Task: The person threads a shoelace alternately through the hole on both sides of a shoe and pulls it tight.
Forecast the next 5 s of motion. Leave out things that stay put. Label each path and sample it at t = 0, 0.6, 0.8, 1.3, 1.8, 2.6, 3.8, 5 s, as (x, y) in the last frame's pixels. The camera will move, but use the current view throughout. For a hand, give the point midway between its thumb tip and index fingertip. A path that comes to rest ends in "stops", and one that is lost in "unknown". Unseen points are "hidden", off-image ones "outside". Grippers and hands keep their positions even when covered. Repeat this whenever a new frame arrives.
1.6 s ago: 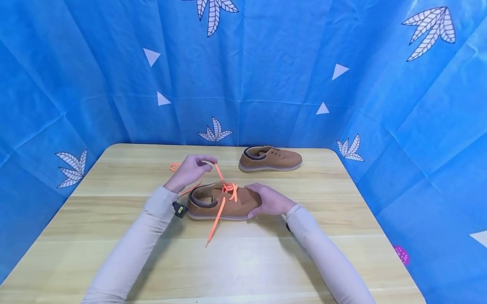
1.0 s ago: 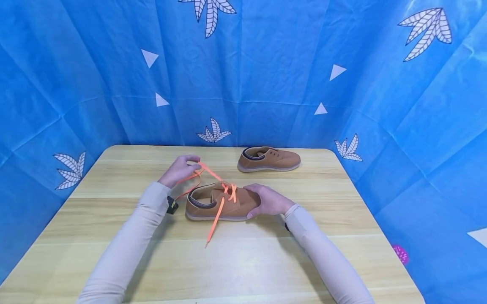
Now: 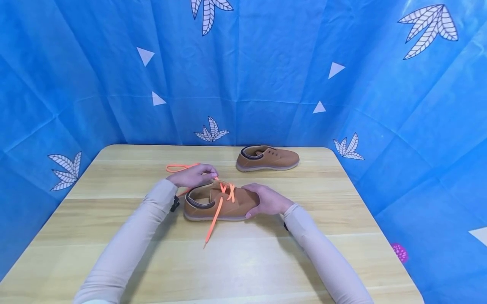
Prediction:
brown leather shoe: (221, 204) (223, 204) (225, 204) (225, 199) (226, 188) stops
brown leather shoe: (267, 159) (267, 159) (267, 159) (267, 159) (267, 159) (266, 161) (236, 164) (225, 211)
orange shoelace: (226, 192) (227, 192) (227, 192) (227, 188) (228, 178) stops
left hand: (214, 178) (192, 176) (184, 192) (193, 203) (195, 189) (189, 171) (200, 167) (186, 215)
right hand: (240, 203) (248, 199) (254, 199) (256, 197) (255, 186) (293, 153) (260, 162) (259, 209)

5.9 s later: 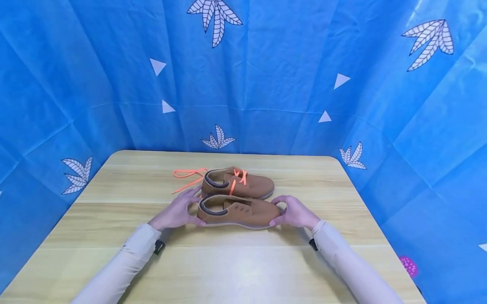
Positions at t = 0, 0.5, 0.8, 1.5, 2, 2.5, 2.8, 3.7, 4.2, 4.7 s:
orange shoelace: (192, 175) (192, 175) (192, 175) (192, 174) (193, 175) (191, 175) (189, 178) (212, 189) (231, 201) (232, 202)
left hand: (203, 214) (204, 209) (204, 216) (168, 174) (168, 179) (170, 173) (166, 160) (204, 177) (218, 201) (194, 214)
right hand: (268, 216) (269, 208) (269, 212) (269, 212) (269, 214) (269, 213) (269, 213) (252, 184) (224, 203) (251, 203)

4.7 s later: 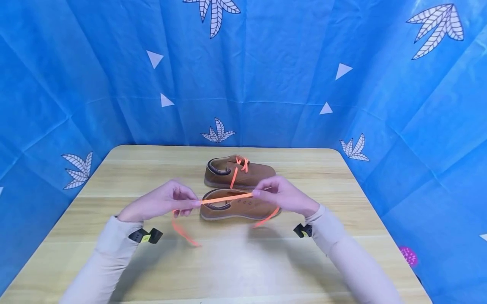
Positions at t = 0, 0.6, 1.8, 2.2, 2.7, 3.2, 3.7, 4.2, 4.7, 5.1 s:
orange shoelace: (226, 198) (230, 209) (236, 230) (235, 236) (240, 245) (244, 238) (244, 236) (245, 234) (246, 232) (248, 226)
left hand: (194, 209) (169, 214) (215, 218) (214, 216) (228, 219) (236, 200) (241, 205) (247, 204) (245, 202) (247, 196)
right hand: (251, 197) (289, 210) (226, 217) (232, 227) (232, 226) (251, 217) (250, 215) (247, 211) (253, 204) (254, 208)

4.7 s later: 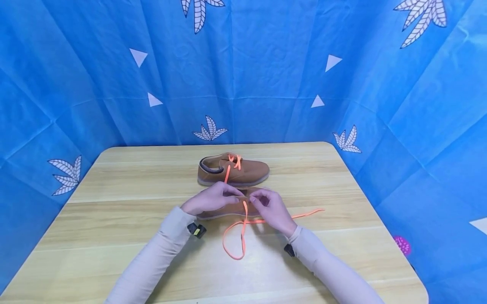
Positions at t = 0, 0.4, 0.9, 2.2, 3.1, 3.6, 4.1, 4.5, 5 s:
orange shoelace: (239, 230) (241, 224) (244, 221) (243, 220) (243, 221) (244, 220) (241, 218) (237, 217) (234, 212)
left hand: (238, 200) (239, 193) (243, 182) (234, 183) (234, 186) (239, 189) (237, 183) (234, 188) (231, 195)
right hand: (245, 201) (246, 206) (242, 195) (244, 198) (244, 199) (242, 197) (237, 184) (237, 181) (235, 165)

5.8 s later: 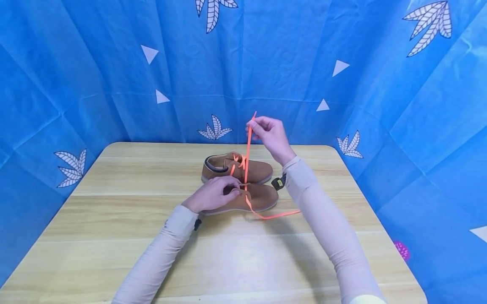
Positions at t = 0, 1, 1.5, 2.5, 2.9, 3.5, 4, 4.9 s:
orange shoelace: (247, 193) (249, 185) (247, 187) (248, 186) (248, 186) (248, 200) (248, 204) (246, 209)
left hand: (236, 192) (250, 201) (250, 216) (238, 195) stops
right hand: (245, 124) (252, 136) (261, 143) (278, 117) (267, 140) (243, 191) (244, 196) (239, 198)

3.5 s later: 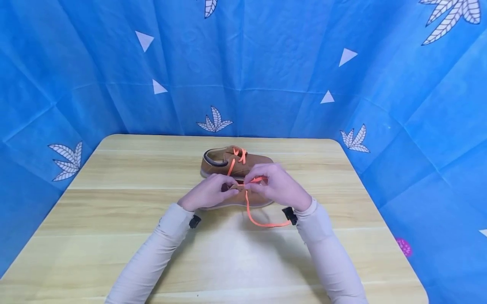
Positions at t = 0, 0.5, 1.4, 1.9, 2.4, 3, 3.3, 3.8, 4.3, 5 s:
orange shoelace: (247, 197) (247, 200) (246, 205) (248, 209) (245, 202) (247, 196) (245, 191) (240, 185) (242, 186) (244, 189)
left hand: (236, 193) (236, 192) (234, 193) (238, 194) (238, 192) (233, 178) (224, 164) (207, 146) (188, 133) (204, 150)
right hand: (241, 189) (243, 194) (238, 195) (236, 195) (241, 189) (257, 197) (257, 194) stops

